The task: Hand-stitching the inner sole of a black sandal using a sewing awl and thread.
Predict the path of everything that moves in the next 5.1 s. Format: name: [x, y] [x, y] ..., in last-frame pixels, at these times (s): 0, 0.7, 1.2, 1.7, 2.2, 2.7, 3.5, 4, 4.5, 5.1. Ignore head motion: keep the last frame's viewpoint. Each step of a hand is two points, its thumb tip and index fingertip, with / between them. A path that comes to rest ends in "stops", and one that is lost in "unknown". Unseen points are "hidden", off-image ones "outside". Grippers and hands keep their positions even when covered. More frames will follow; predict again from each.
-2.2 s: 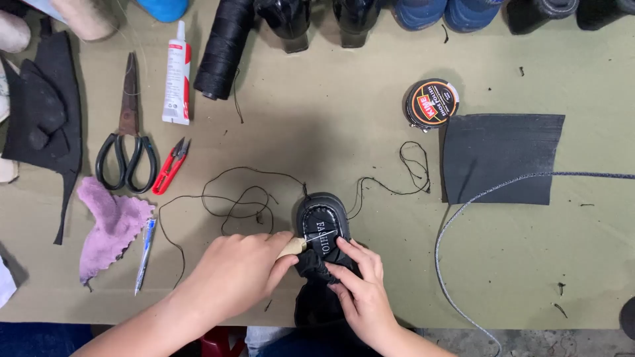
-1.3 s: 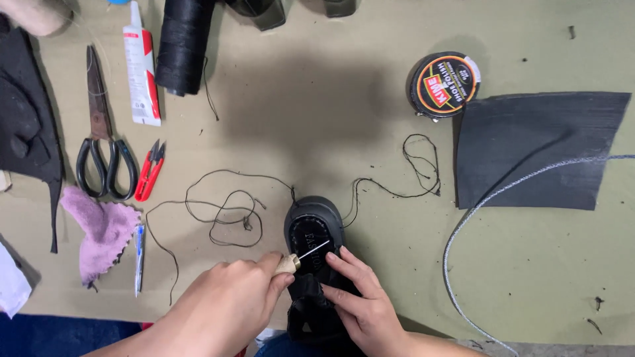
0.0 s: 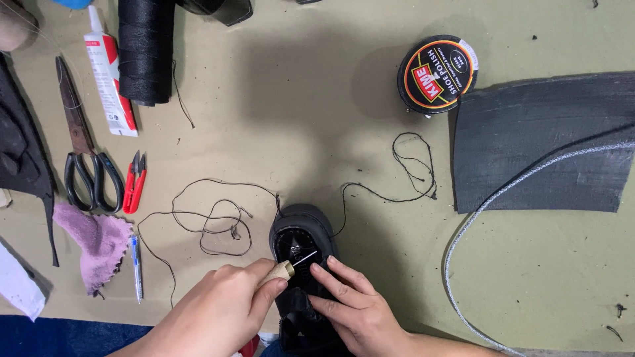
black sandal: [306, 280] [309, 285] [319, 324] outside [318, 345] [322, 332] [320, 332] [330, 320] [313, 345] [305, 341]
wooden-handled sewing awl: [285, 269] [270, 286] [251, 330] [250, 339] [253, 335] [245, 345] outside [247, 356] outside [237, 347]
left hand: [280, 282]/[272, 282] [261, 300]/[265, 305] [236, 355]/[266, 320] [230, 352]/[250, 347] [235, 348]/[262, 320] [234, 353]/[259, 331] outside outside/[258, 345] [234, 339]/[238, 355] [226, 323]/[233, 338]
right hand: [326, 305]/[307, 299] [340, 325]/[329, 322] [310, 350]/[306, 265] outside/[300, 298] outside/[318, 296] [317, 347]/[327, 272] [314, 349]/[312, 284] [323, 331]/[318, 280] outside/[297, 325] outside/[284, 318]

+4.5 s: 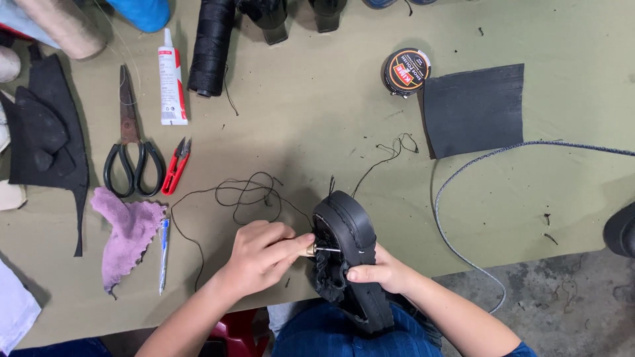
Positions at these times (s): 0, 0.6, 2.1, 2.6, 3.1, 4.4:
black sandal: [351, 260] [345, 255] [337, 244] [334, 243] stops
wooden-handled sewing awl: [310, 249] [303, 244] [293, 204] stops
left hand: [299, 241]/[311, 236] [289, 234]/[303, 232] [294, 214]/[296, 197] stops
right hand: [348, 273]/[333, 253] [339, 269]/[323, 248] [341, 185]/[331, 141] [395, 145]/[385, 151] [383, 116]/[378, 141] [335, 195]/[342, 190]

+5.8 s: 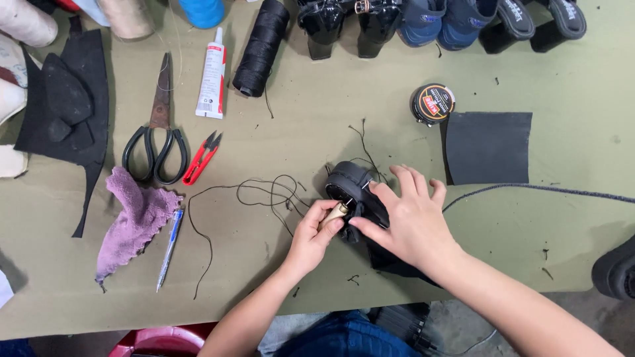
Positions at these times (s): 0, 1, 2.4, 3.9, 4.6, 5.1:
black sandal: [375, 226] [380, 233] [383, 237] [388, 230] stops
wooden-handled sewing awl: [340, 209] [334, 225] [328, 245] [311, 231] stops
left hand: [340, 220]/[341, 207] [332, 239]/[331, 217] [324, 256]/[331, 249] [304, 242]/[308, 230] [306, 246]/[310, 235] [308, 242]/[314, 231]

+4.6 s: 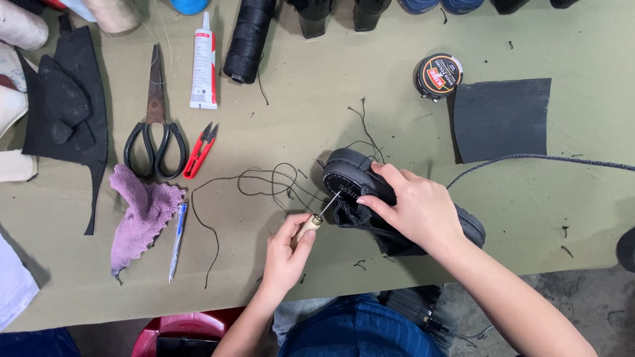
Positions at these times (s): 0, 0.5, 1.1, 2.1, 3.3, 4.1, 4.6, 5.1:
black sandal: [392, 214] [393, 215] [394, 215] [399, 221] [378, 216] [379, 215] [381, 213] [387, 213]
wooden-handled sewing awl: [315, 221] [317, 218] [321, 217] hidden [322, 147] [327, 148] stops
black stitching thread: [268, 179] [269, 180] [270, 179] hidden [246, 236] [245, 234] [249, 230] [255, 227]
right hand: [366, 201]/[375, 170] [365, 200]/[375, 169] [366, 202]/[375, 170] [368, 207]/[382, 172] [369, 180]/[369, 180] [369, 180]/[387, 188] [366, 181]/[368, 188] [387, 172]/[381, 186]

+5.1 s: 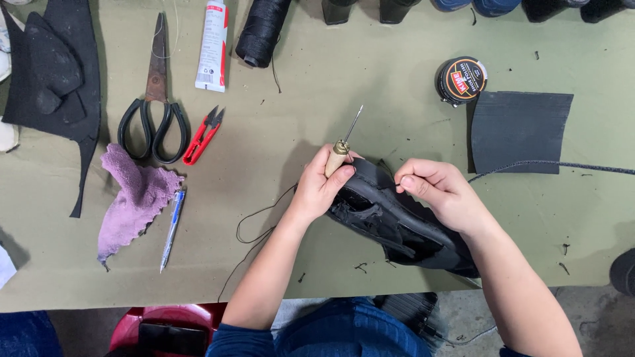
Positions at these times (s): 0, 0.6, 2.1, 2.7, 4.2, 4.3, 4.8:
wooden-handled sewing awl: [340, 149] [333, 147] [106, 180] [315, 198] [222, 265] [219, 260] [299, 227]
black stitching thread: [260, 226] [277, 220] [248, 191] [266, 182] [291, 242] [292, 239] [306, 218]
left hand: [353, 164]/[349, 160] [342, 160]/[340, 162] [144, 188]/[89, 172] [327, 208]/[327, 197] [255, 277]/[255, 279] [254, 270]/[255, 274] [299, 228]/[306, 219]
right hand: [404, 178]/[397, 192] [426, 144]/[412, 143] [374, 232]/[375, 173] [388, 227]/[388, 182] [404, 197]/[406, 176] [421, 175]/[427, 183] [437, 164]/[437, 192]

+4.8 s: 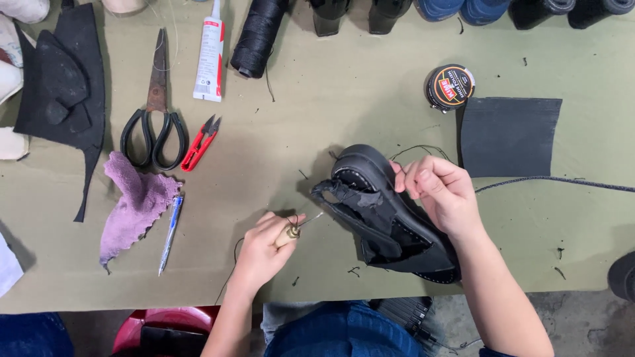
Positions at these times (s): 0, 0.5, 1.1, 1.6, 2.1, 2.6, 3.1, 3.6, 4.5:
black sandal: [389, 216] [378, 225] [373, 228] [372, 233] [366, 232] [359, 229] [364, 232] [396, 207] [396, 207]
wooden-handled sewing awl: [292, 231] [242, 225] [287, 229] [304, 243] [309, 235] [304, 239] [302, 235] [111, 188] [293, 206]
black stitching thread: [296, 222] [277, 225] [241, 238] [248, 234] [241, 238] [298, 224] [392, 171] [256, 170] [291, 171]
left hand: [291, 232]/[298, 224] [264, 230]/[266, 231] [298, 228]/[304, 224] [301, 231]/[314, 227] [298, 220]/[303, 229] [299, 222]/[296, 232] [293, 221]/[297, 227] [156, 188]/[143, 165] [300, 208]/[290, 194]
right hand: [419, 170]/[421, 197] [386, 204]/[400, 220] [367, 234]/[387, 241] [365, 234]/[394, 246] [354, 225]/[376, 233] [346, 221]/[368, 228] [361, 219]/[394, 225] [451, 159]/[455, 165] [532, 205]/[563, 186]

